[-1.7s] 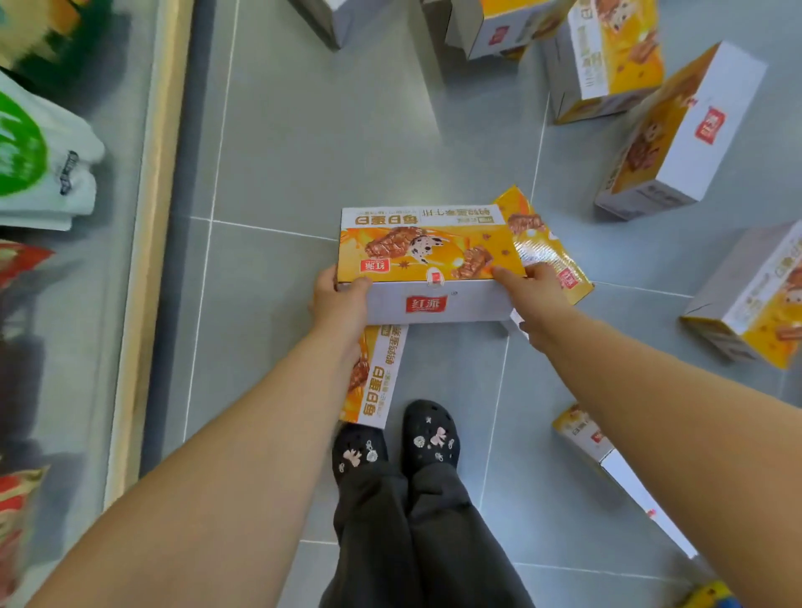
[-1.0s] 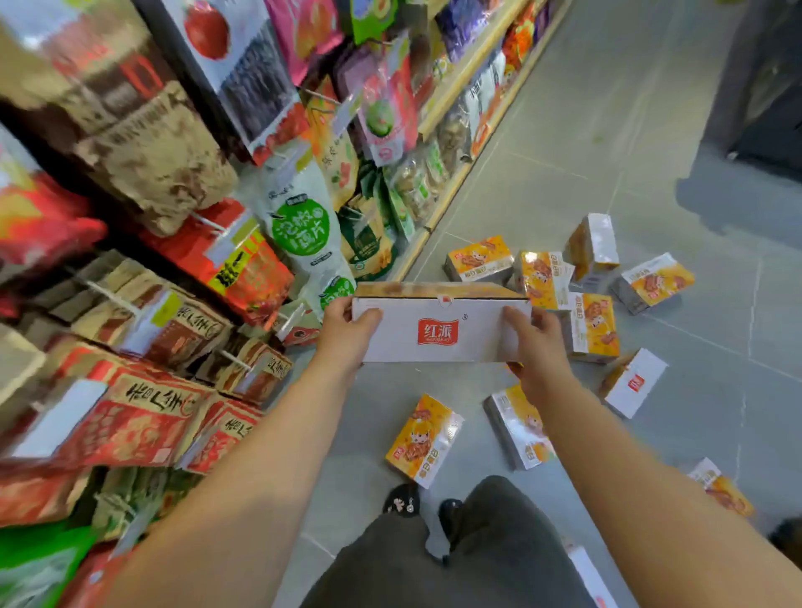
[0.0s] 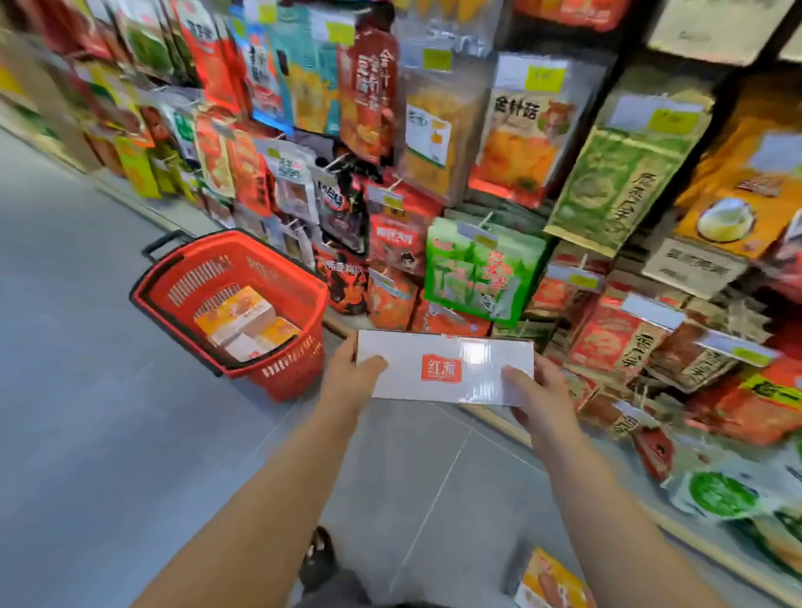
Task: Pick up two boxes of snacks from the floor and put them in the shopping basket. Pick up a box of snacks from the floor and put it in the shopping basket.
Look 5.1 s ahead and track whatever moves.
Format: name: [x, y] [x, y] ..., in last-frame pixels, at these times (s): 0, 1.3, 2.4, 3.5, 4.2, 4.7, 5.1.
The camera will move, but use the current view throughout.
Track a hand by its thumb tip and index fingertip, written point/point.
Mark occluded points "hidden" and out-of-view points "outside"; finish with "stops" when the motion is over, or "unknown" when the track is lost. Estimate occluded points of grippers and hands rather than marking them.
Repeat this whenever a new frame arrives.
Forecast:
yellow and white snack box: [445, 367] [234, 250] [276, 340] [276, 324] stops
left hand: [381, 364]/[383, 341] [181, 244]/[182, 234] [258, 312]/[257, 318] [253, 238]/[253, 237] [326, 371]/[338, 372] [447, 510]/[460, 514] outside
right hand: [501, 370]/[504, 352] [248, 248]/[271, 234] [296, 335]/[293, 342] [258, 289]/[274, 298] [316, 498]/[328, 505] outside outside

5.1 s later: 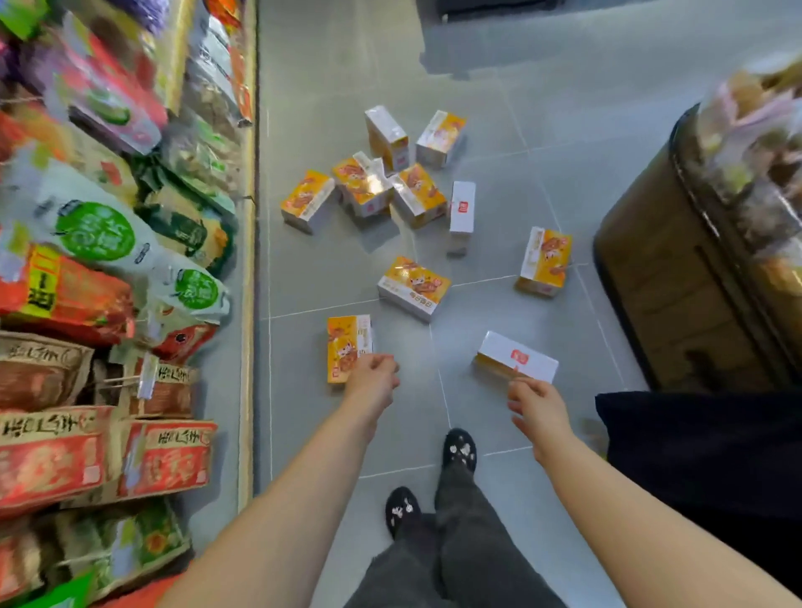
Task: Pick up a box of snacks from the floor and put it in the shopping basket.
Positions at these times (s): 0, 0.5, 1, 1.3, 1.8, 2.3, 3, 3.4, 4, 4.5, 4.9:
yellow and white snack box: [516, 360] [516, 360] [519, 361] [514, 355] [451, 275] [326, 350] outside outside outside outside outside
left hand: [389, 360]/[395, 359] [462, 312]/[467, 312] [493, 341]/[485, 341] [495, 336]/[482, 334] [421, 260]/[412, 260] [294, 416]/[275, 404] outside outside outside outside outside
right hand: [514, 389]/[511, 383] [560, 346]/[563, 348] [552, 371]/[557, 384] [544, 357]/[547, 365] [494, 263]/[506, 270] [352, 300]/[362, 294] outside outside outside outside outside

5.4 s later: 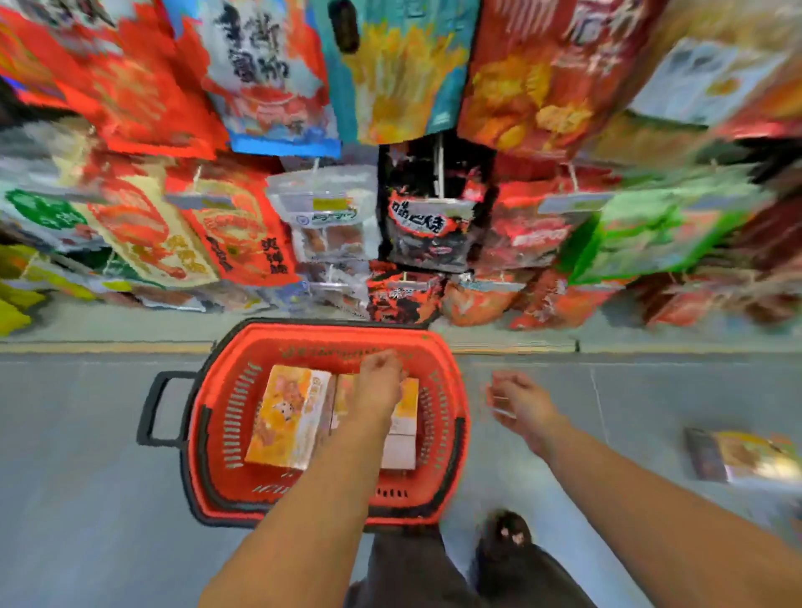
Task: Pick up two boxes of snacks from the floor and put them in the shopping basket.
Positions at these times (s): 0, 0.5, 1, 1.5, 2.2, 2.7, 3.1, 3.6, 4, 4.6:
yellow and white snack box: [744, 458] [744, 458] [744, 458] [744, 458] [744, 458] [746, 471] outside outside outside [707, 501]
left hand: [394, 358]/[401, 362] [697, 456]/[721, 462] outside outside outside [781, 466]/[757, 454] outside outside outside [770, 534]/[669, 444]
right hand: [492, 388]/[490, 382] outside outside outside outside [784, 490]/[768, 489] outside outside outside [796, 479]/[726, 370]

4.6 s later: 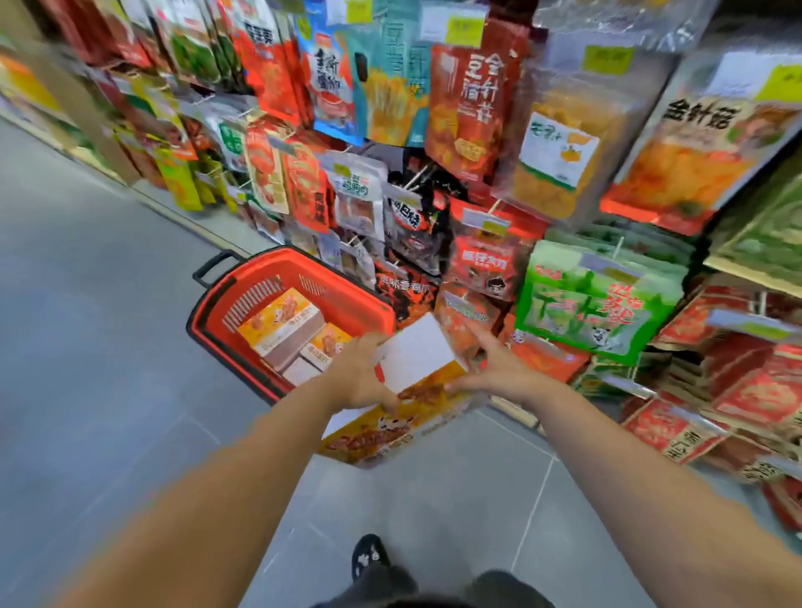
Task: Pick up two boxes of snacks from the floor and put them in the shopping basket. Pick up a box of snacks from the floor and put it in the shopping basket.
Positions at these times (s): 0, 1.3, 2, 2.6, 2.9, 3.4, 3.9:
yellow and white snack box: [399, 394] [314, 334] [327, 328] [333, 350] stops
left hand: [402, 405]/[389, 337] [279, 298]/[276, 296] [314, 308]/[315, 306] [333, 253]/[344, 250] [356, 281]/[369, 278] [486, 510]/[503, 512] outside
right hand: [443, 386]/[461, 320] [339, 321]/[344, 337] [343, 342]/[352, 335] [350, 317]/[348, 307] [361, 387]/[358, 381] outside outside

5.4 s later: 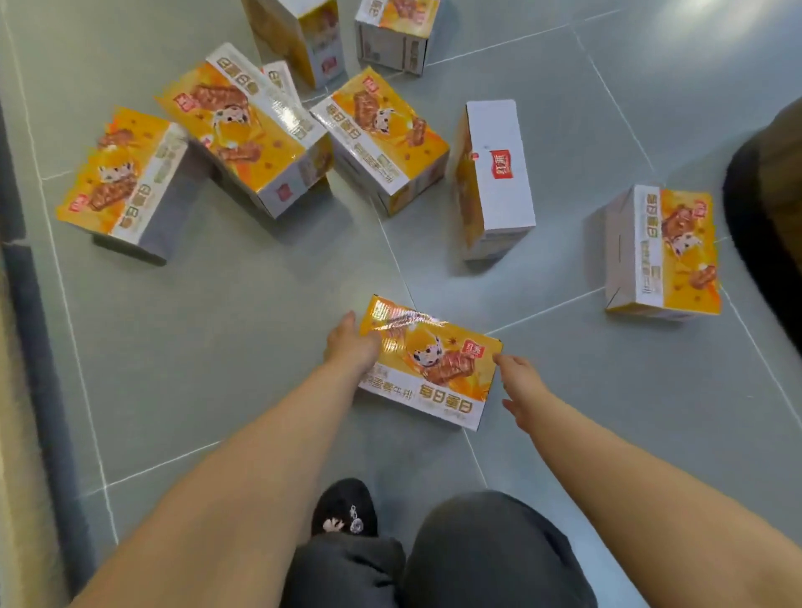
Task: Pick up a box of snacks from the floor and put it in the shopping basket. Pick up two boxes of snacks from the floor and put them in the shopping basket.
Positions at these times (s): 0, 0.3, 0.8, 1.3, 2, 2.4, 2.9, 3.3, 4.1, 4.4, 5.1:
yellow and white snack box: [427, 361] [419, 357] outside hidden hidden hidden hidden hidden hidden hidden hidden
left hand: [376, 331]/[349, 313] [389, 309]/[357, 327] unknown
right hand: [497, 357]/[496, 363] [483, 314]/[460, 337] outside/[194, 266] unknown

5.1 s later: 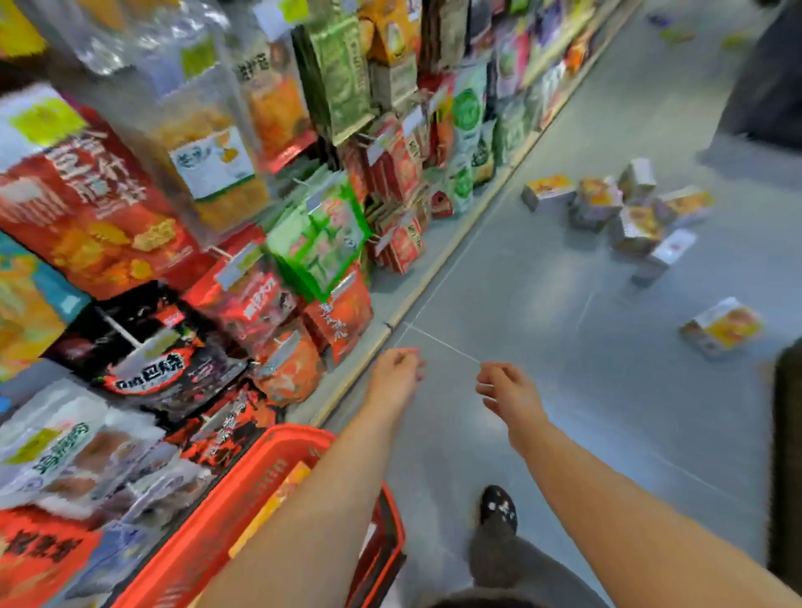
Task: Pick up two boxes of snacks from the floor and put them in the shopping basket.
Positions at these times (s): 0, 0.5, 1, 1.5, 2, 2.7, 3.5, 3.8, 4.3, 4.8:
yellow and white snack box: [723, 326] [723, 326] [723, 326] [723, 326] [723, 326] [731, 329] outside outside [766, 114] [681, 190]
left hand: [414, 356]/[422, 353] [573, 265]/[577, 263] [616, 192]/[621, 193] [715, 175]/[720, 177] [780, 183]/[779, 191] [731, 303]/[720, 308] outside outside [749, 80]/[763, 94] [717, 196]/[657, 162]
right hand: [485, 370]/[480, 370] [636, 290]/[633, 293] [676, 243]/[672, 248] [770, 230]/[767, 234] outside [757, 328]/[759, 343] outside outside outside/[781, 87] [725, 179]/[662, 163]

